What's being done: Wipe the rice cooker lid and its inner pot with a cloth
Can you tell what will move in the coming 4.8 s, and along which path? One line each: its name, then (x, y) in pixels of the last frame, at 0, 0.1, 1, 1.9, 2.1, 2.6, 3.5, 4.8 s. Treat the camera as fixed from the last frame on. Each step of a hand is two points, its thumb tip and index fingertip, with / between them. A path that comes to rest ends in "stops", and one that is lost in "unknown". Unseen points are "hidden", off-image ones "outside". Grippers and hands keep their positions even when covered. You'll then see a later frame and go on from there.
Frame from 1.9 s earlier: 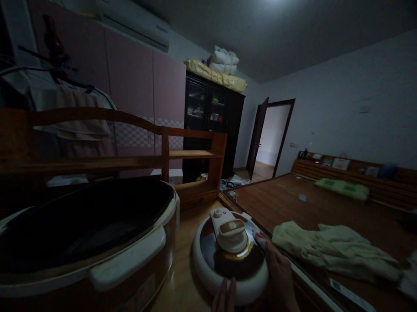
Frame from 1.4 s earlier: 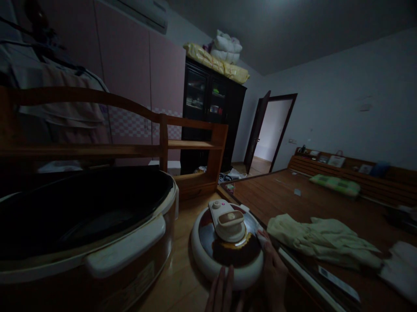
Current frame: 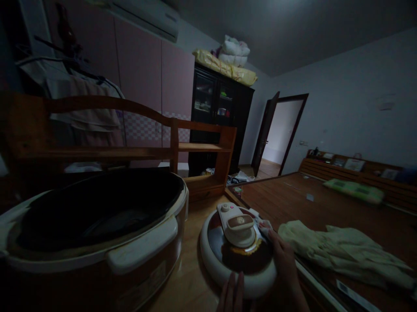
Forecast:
small white wiping cloth: (265, 227) (265, 228) (288, 242) (260, 227) (265, 235) (260, 221) (290, 241) (292, 257)
left hand: (244, 295)/(240, 278) (245, 297)/(241, 279) (253, 307)/(251, 290) (254, 298)/(246, 284) (253, 298)/(244, 282) (251, 299)/(244, 282) (251, 300)/(247, 284) (254, 303)/(251, 295)
right hand: (270, 232)/(263, 225) (271, 234)/(264, 226) (291, 235)/(284, 237) (263, 235)/(256, 226) (269, 237)/(263, 235) (263, 223)/(257, 219) (296, 236)/(288, 236) (297, 256)/(290, 253)

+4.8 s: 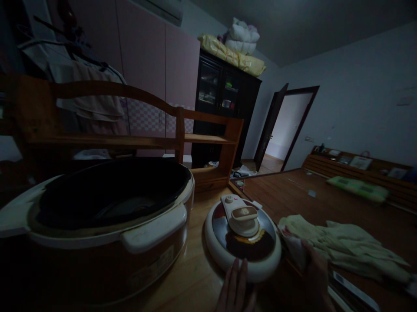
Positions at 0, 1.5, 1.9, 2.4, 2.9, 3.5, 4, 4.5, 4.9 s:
small white wiping cloth: (294, 248) (290, 260) (278, 227) (267, 222) (280, 239) (285, 230) (266, 221) (276, 234) (284, 246)
left hand: (256, 288)/(253, 280) (256, 292)/(253, 279) (255, 287)/(254, 279) (255, 287)/(254, 279) (255, 291)/(254, 282) (256, 288)/(255, 277) (256, 284)/(252, 273) (257, 285)/(253, 276) (254, 285)/(247, 269)
right hand: (299, 247)/(292, 244) (296, 257)/(287, 251) (281, 222)/(275, 225) (274, 228)/(266, 222) (287, 244)/(277, 235) (291, 226)/(288, 238) (272, 227)/(263, 219) (284, 238)/(274, 232) (288, 247)/(281, 241)

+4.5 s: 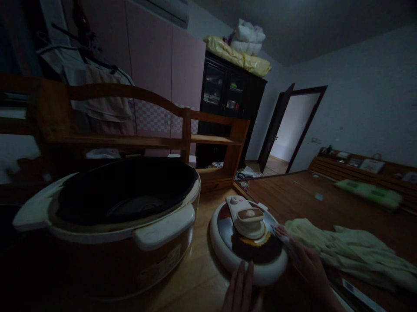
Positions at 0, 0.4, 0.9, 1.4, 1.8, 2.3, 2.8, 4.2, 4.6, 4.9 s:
small white wiping cloth: (283, 237) (291, 249) (266, 201) (258, 211) (272, 222) (285, 217) (271, 222) (261, 229) (262, 230) (255, 235)
left hand: (263, 288)/(260, 279) (260, 289)/(253, 271) (259, 284)/(252, 268) (255, 284)/(251, 268) (262, 293)/(259, 274) (257, 298)/(263, 279) (255, 284)/(250, 268) (263, 296)/(258, 274) (263, 297)/(264, 277) (262, 297)/(267, 281)
right hand: (291, 242)/(281, 235) (296, 251)/(289, 244) (271, 198)/(268, 209) (265, 211)/(257, 214) (274, 225)/(270, 219) (289, 222)/(285, 215) (279, 215)/(269, 225) (268, 237)/(260, 227) (268, 238)/(259, 229) (262, 246)/(251, 237)

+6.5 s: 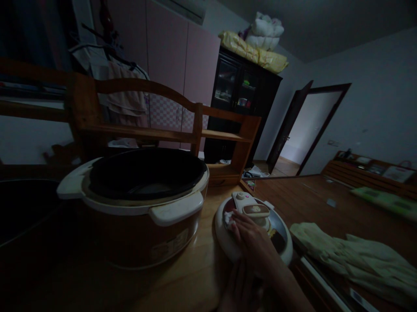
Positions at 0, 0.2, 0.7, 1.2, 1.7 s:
right hand: (234, 228)/(225, 230) (231, 232)/(222, 230) (233, 232)/(223, 234) (236, 230)/(227, 222) (230, 224)/(225, 223)

